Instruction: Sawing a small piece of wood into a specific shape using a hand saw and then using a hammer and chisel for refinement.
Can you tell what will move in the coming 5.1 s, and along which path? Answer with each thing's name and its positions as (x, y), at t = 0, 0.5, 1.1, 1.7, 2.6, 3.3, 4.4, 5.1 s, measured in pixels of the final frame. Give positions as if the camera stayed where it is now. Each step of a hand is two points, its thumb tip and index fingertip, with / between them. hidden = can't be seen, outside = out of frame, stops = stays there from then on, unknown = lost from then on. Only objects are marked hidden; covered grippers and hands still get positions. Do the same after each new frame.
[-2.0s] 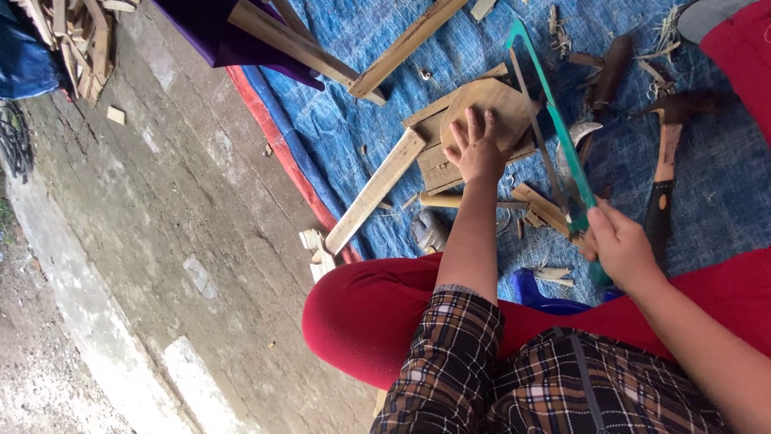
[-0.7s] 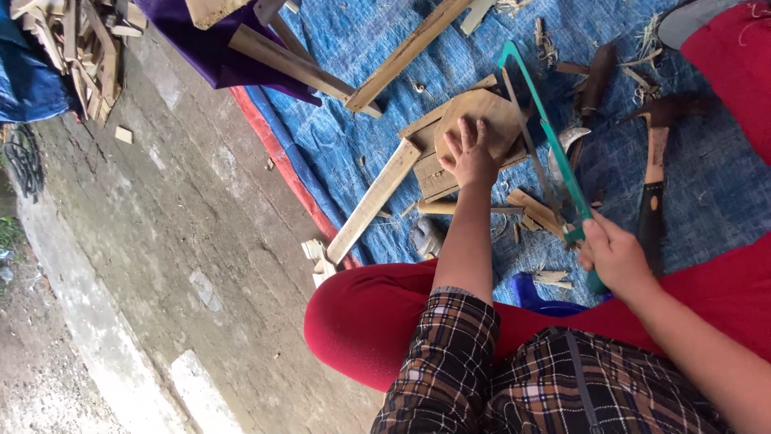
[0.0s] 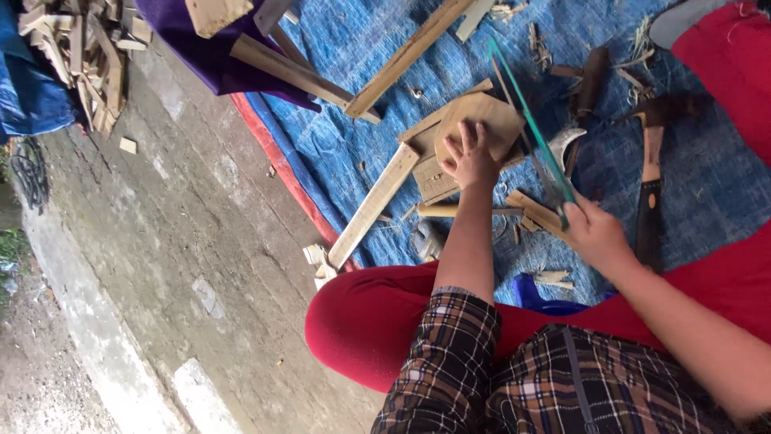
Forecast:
green hacksaw: (542, 147) (539, 154) (541, 153) (567, 164) (559, 170) (560, 168) (567, 168) (560, 146)
octagonal wood piece: (478, 129) (475, 129) (476, 126) (491, 139) (498, 145) (494, 147) (498, 141) (500, 140)
wooden support board: (445, 160) (445, 160) (445, 160) (473, 166) (463, 182) stops
left hand: (495, 163)/(480, 125) (500, 162)/(477, 127) (500, 161)/(476, 124) (489, 137)/(455, 107) (507, 176)/(488, 119) (521, 177)/(484, 120) stops
right hand: (572, 212)/(567, 197) (562, 217)/(560, 200) (563, 221)/(562, 209) (596, 228)/(583, 217) (575, 248)/(589, 208) (591, 234)/(589, 196) (600, 227)/(595, 212) (593, 195)/(585, 182)

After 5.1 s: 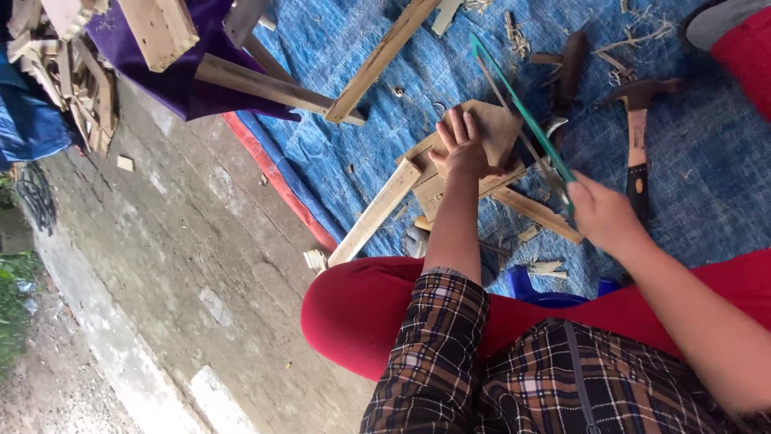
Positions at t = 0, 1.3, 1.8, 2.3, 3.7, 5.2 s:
green hacksaw: (540, 141) (535, 153) (541, 158) (536, 157) (539, 159) (516, 99)
octagonal wood piece: (482, 139) (469, 149) (469, 149) (469, 149) (480, 140) (478, 138)
right hand: (575, 189)/(567, 176) (577, 212)/(569, 198) (579, 210)/(567, 197) (569, 210)/(568, 200) (566, 223)/(563, 192) (543, 159)/(540, 138)

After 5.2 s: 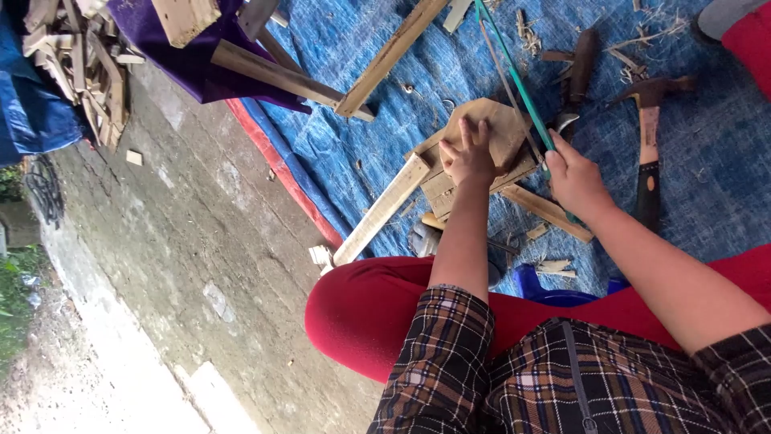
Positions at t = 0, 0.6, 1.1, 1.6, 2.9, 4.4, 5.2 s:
green hacksaw: (526, 99) (528, 105) (544, 129) (549, 156) (548, 154) (538, 125) (523, 112)
right hand: (553, 160)/(550, 139) (553, 158)/(551, 138) (569, 184)/(563, 162) (573, 213)/(568, 188) (570, 212)/(566, 180) (565, 178)/(559, 154) (549, 165)/(548, 142)

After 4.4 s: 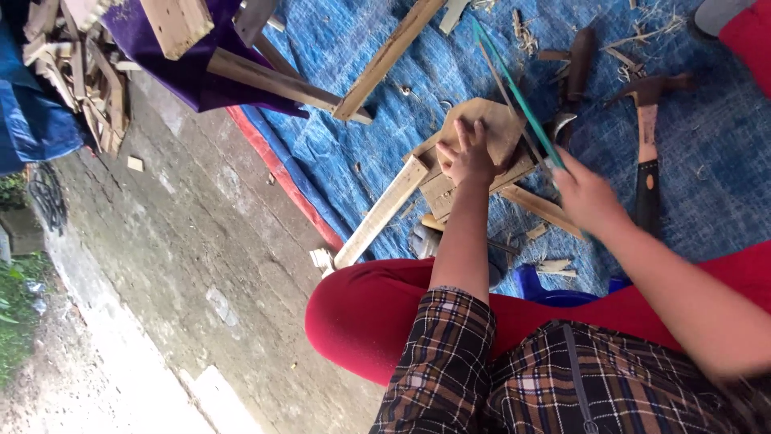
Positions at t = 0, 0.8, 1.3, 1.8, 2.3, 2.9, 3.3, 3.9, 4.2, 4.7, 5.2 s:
green hacksaw: (534, 123) (519, 111) (515, 121) (509, 118) (503, 120) (510, 114) (513, 119) (513, 141) (530, 161) (540, 161) (538, 160)
left hand: (498, 168)/(477, 121) (501, 172)/(477, 123) (526, 117)/(495, 93) (446, 242)/(426, 186) (316, 354)/(225, 295) (494, 128)/(485, 122) (490, 170)/(485, 137) (482, 169)/(481, 138) (482, 168)/(481, 135) (488, 164)/(477, 132) (488, 163)/(478, 136)
right hand: (562, 177)/(556, 152) (546, 164)/(544, 141) (544, 169)/(543, 148) (529, 181)/(536, 150) (530, 185)/(534, 151) (534, 184)/(538, 152) (532, 184)/(540, 154) (540, 200)/(541, 174) (548, 218)/(550, 181) (556, 229)/(564, 178) (567, 208)/(563, 172)

